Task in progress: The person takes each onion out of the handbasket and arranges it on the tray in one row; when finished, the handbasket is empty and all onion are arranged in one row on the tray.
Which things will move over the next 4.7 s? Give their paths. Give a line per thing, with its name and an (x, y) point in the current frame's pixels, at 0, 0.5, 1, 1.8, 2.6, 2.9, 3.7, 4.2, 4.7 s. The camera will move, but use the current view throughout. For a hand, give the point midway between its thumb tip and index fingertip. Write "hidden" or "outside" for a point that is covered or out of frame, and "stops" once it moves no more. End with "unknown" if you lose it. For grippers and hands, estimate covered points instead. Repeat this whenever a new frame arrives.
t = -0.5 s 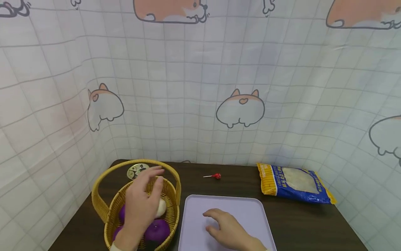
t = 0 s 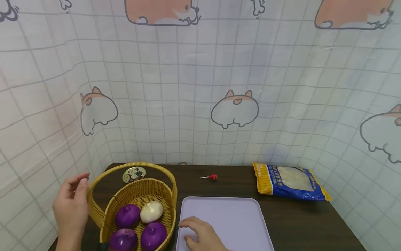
purple onion: (154, 236) (154, 236) (154, 236) (157, 233) (155, 235) (154, 234) (166, 215) (183, 211) (204, 200)
left hand: (91, 173) (100, 190) (102, 195) (122, 208) stops
right hand: (183, 227) (170, 221) (162, 220) (155, 227) (153, 231) (153, 230) (163, 210) (179, 204) (200, 194)

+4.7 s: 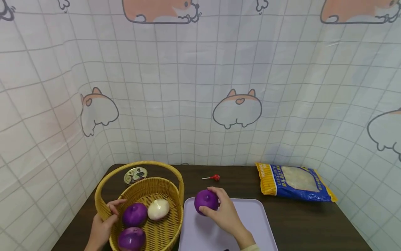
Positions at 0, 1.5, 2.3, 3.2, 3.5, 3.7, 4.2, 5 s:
purple onion: (206, 202) (196, 214) stops
right hand: (202, 195) (194, 206) (194, 207) (195, 208) (199, 200) (199, 196) (178, 205) (150, 223)

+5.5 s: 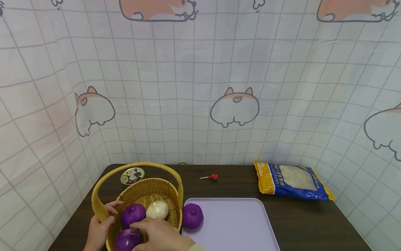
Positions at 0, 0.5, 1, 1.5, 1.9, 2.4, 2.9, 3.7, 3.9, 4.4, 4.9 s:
purple and white onion: (128, 241) (129, 243) (131, 243) (132, 244) (135, 240) (140, 226) (162, 216) (190, 208) (200, 202) (221, 198) (228, 204)
right hand: (133, 234) (133, 239) (135, 240) (134, 242) (135, 236) (140, 221) (164, 207) (190, 203) (199, 198) (219, 194) (224, 198)

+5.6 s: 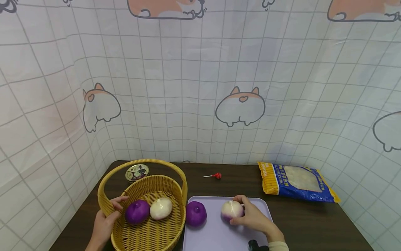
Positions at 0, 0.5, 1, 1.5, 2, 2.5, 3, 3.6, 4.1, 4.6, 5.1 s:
purple and white onion: (232, 212) (228, 214) (222, 211) (219, 213) stops
right hand: (230, 206) (225, 209) (220, 207) (218, 209) (218, 209) (218, 205) (215, 193) (185, 209) (164, 232) (158, 227) (156, 210)

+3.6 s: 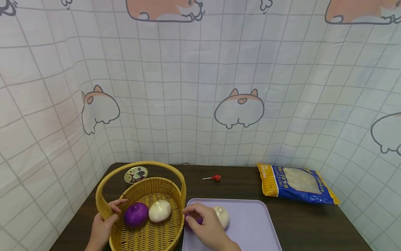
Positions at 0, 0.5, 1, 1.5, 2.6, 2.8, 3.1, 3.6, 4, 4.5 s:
white onion: (160, 211) (160, 211) (160, 211) (160, 211) (156, 217) (156, 219) (155, 221) (153, 218) (157, 217) (170, 215)
right hand: (184, 212) (162, 235) (157, 230) (155, 212) (153, 211) (153, 214) (152, 216) (152, 213) (156, 211) (168, 210)

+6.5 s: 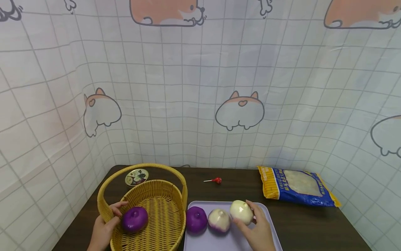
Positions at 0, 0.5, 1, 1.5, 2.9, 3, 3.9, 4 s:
white onion: (242, 212) (249, 212) (248, 216) (244, 219) stops
right hand: (238, 206) (246, 205) (245, 209) (241, 213) (241, 214) (242, 212) (221, 207) (214, 209)

